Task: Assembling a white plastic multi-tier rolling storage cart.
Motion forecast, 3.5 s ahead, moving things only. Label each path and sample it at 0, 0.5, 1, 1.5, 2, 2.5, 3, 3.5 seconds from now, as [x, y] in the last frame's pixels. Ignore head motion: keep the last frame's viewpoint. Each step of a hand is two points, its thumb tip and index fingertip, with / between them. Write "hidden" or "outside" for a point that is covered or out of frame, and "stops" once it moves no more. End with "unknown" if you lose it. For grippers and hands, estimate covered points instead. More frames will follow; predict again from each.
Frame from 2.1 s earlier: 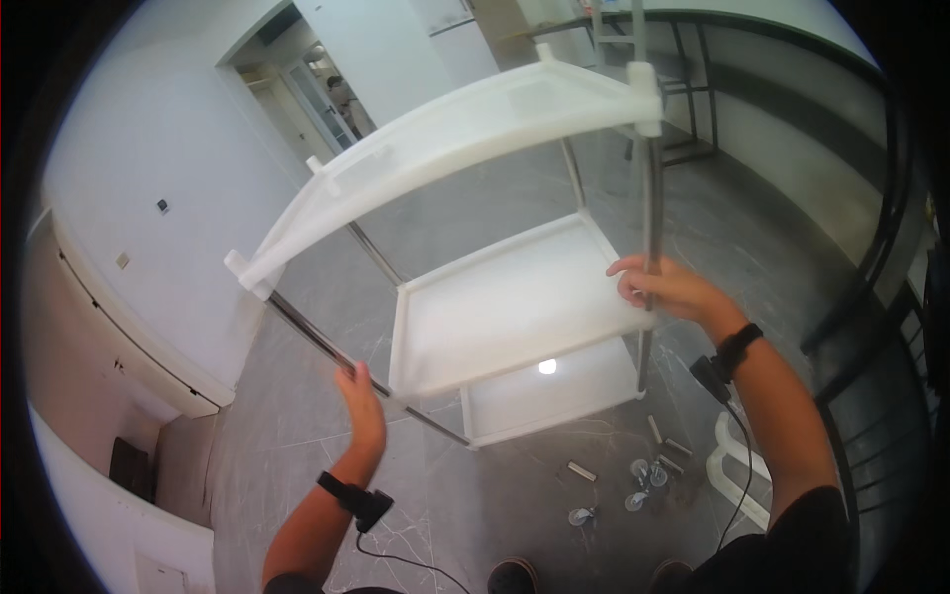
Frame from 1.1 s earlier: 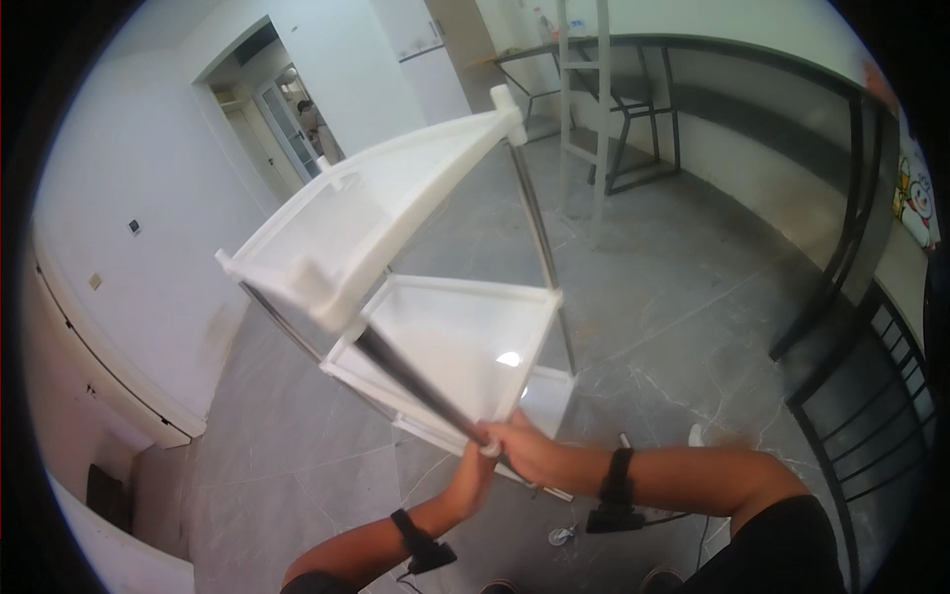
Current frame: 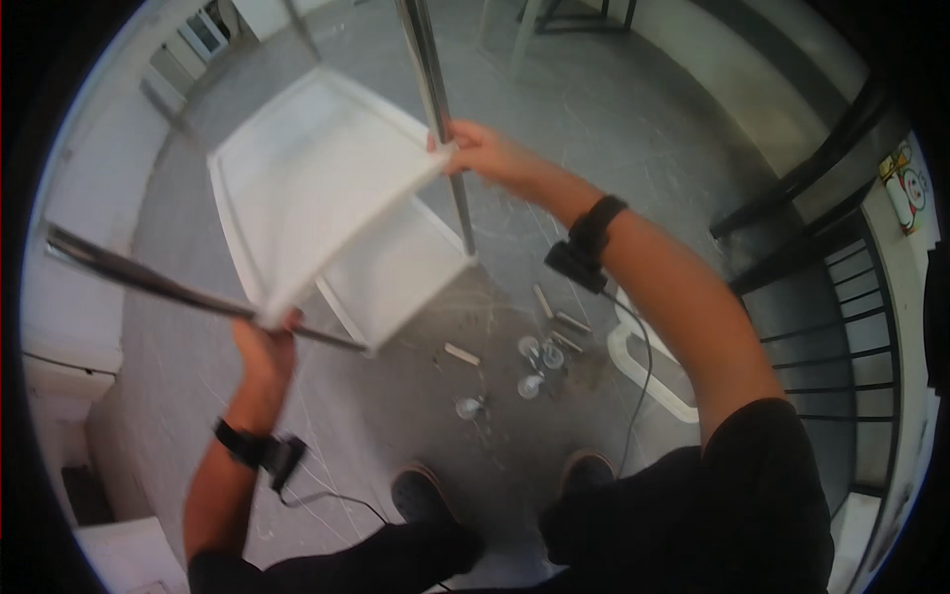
white three-tier cart frame: [327, 186] [363, 181] [345, 149] [372, 152] [369, 154] [361, 112] [354, 101] [308, 122]
left hand: [242, 292]/[266, 281] [225, 262]/[243, 260] [358, 275]/[325, 244] [274, 307]/[257, 282] [75, 228]/[85, 202] [55, 229]/[75, 184] [75, 206]/[66, 190] [99, 189]/[78, 178]
right hand: [443, 166]/[419, 144] [390, 346]/[361, 317] [421, 148]/[418, 167] [405, 200]/[398, 217] outside unknown

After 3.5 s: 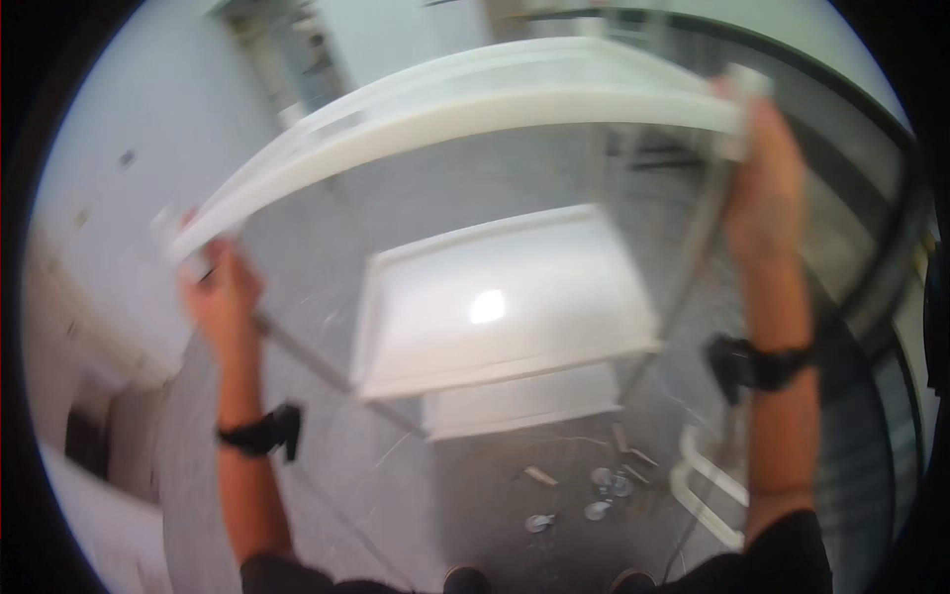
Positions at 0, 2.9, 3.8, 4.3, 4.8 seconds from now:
white three-tier cart frame: [497, 290] [493, 275] [505, 357] [510, 389] [510, 389]
left hand: [228, 237]/[200, 212] [175, 235]/[183, 197] unknown
right hand: [760, 106]/[722, 86] [789, 120]/[757, 91] unknown

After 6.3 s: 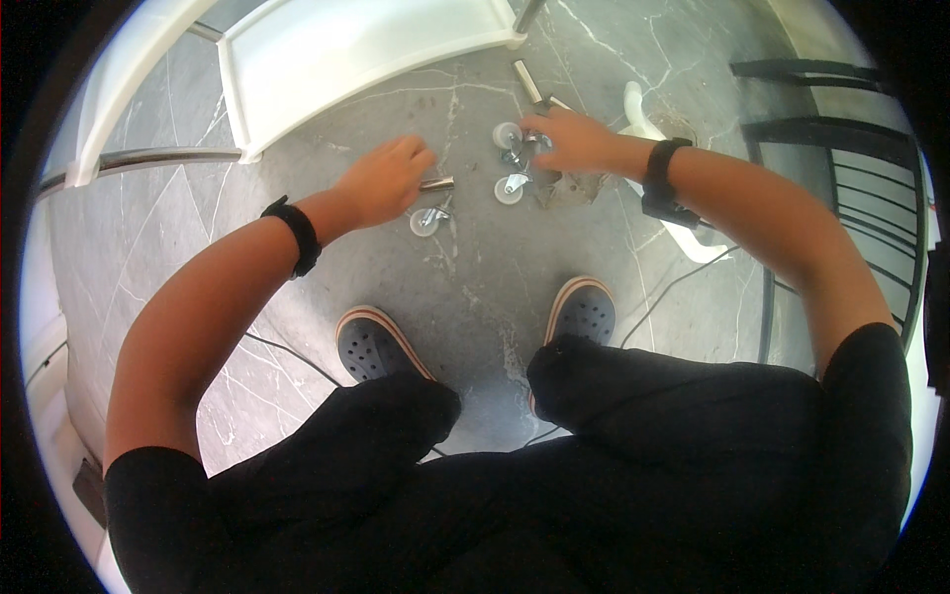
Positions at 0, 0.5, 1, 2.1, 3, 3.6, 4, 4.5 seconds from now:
short chrome tube: [543, 138] [501, 159] [505, 169] [497, 152] [487, 130] [490, 122] [482, 136] [492, 126]
white swivel caster wheel: [542, 150] [468, 175] [448, 190] [441, 177] [432, 150] [435, 146] [429, 155] [435, 149]
left hand: [412, 181]/[428, 164] [504, 181]/[501, 161] [476, 200]/[472, 193] [464, 179]/[463, 170] [460, 151]/[451, 142] [463, 145]/[452, 141] [454, 156]/[444, 158] [460, 153]/[457, 152]
right hand: [533, 155]/[522, 126] [489, 167]/[471, 148] [501, 182]/[486, 160] [496, 157]/[480, 142] [503, 108]/[499, 112] [521, 106]/[514, 109] [504, 125]/[505, 126] [501, 122]/[493, 117]

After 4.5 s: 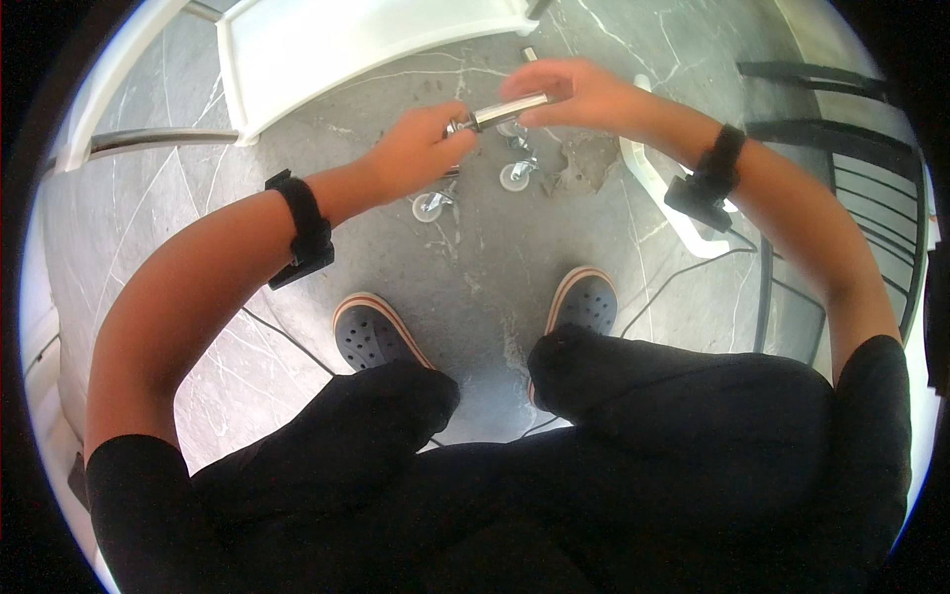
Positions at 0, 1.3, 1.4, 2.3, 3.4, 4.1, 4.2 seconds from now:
short chrome tube: [511, 108] [513, 105] [523, 97] [522, 100] [492, 83] [501, 109] [501, 98]
white swivel caster wheel: [451, 129] [457, 117] [460, 115] [460, 117] [440, 107] [447, 127] [441, 119]
left hand: [470, 137]/[466, 136] [474, 129]/[470, 123] [479, 127]/[474, 122] [483, 134]/[474, 137] [464, 114]/[453, 105] [468, 136]/[451, 116] [462, 135]/[445, 116]
right hand: [515, 107]/[505, 102] [502, 108]/[502, 101] [505, 104]/[504, 96] [512, 109]/[499, 92] [496, 85]/[492, 80] [517, 96]/[511, 106] [513, 93]/[507, 98]

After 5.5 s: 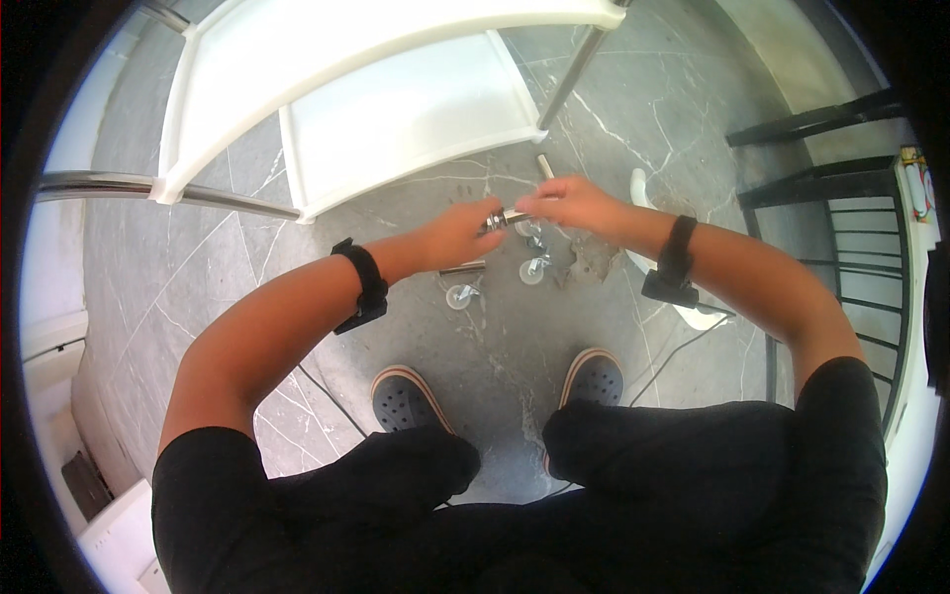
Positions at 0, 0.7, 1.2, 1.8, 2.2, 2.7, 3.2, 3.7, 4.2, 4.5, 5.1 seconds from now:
short chrome tube: [524, 212] [531, 202] [529, 209] [529, 210] [525, 218] [522, 355] [537, 355] [529, 344] [536, 342] [531, 328] [522, 359]
white swivel caster wheel: [490, 224] [485, 219] [486, 226] [489, 235] [485, 243] [467, 397] [485, 355] [479, 357] [486, 352] [484, 343] [479, 366]
left hand: [501, 236]/[496, 223] [503, 234]/[495, 228] [502, 238]/[491, 227] [510, 243]/[500, 240] [497, 243]/[494, 245] [487, 382]/[491, 388] [492, 366]/[492, 354] [490, 367]/[488, 371] [499, 364]/[492, 365] [496, 358]/[491, 355] [484, 381]/[484, 360]
right hand: [527, 219]/[529, 216] [528, 217]/[525, 208] [525, 215]/[522, 210] [527, 213]/[523, 208] [524, 200]/[527, 212] [541, 367]/[517, 349] [522, 340]/[521, 358] [506, 336]/[507, 347] [520, 335]/[520, 341] [520, 339]/[515, 330] [518, 367]/[522, 365]

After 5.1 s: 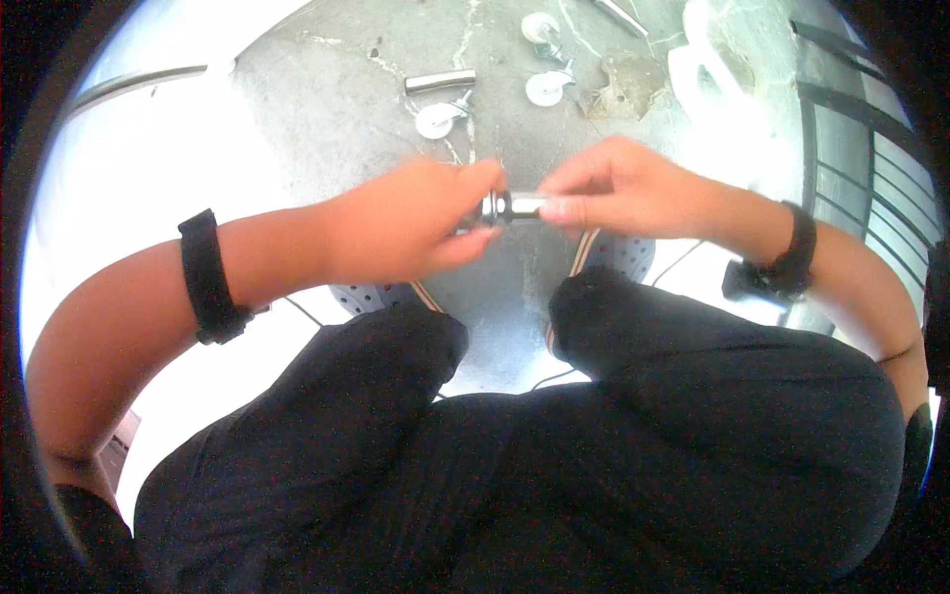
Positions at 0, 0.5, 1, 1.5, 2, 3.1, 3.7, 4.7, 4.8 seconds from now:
short chrome tube: [439, 82] [439, 82] [439, 82] [439, 82] [439, 82] [439, 82] [400, 66] [389, 115] [378, 111]
short chrome tube: [546, 206] [544, 242] [550, 229] [535, 203] [484, 160] [530, 200] stops
white swivel caster wheel: [478, 212] [481, 238] [481, 228] [466, 203] [422, 163] [485, 165] stops
white swivel caster wheel: [439, 119] [439, 119] [439, 119] [439, 119] [439, 119] [342, 169] [295, 197] [351, 161] [346, 152]
left hand: [489, 237]/[490, 205] [491, 260]/[487, 229] [505, 244]/[493, 237] [485, 231]/[477, 206] [448, 195]/[456, 159] [360, 167]/[349, 148] [303, 181]/[313, 180] [346, 129]/[365, 145] [339, 130]/[357, 145]
right hand: [550, 220]/[550, 215] [560, 260]/[543, 253] [554, 241]/[554, 249] [535, 209]/[551, 224] [515, 183]/[529, 186] [472, 126]/[432, 103] [394, 74]/[386, 57] [409, 122]/[376, 112] [400, 115]/[369, 104]

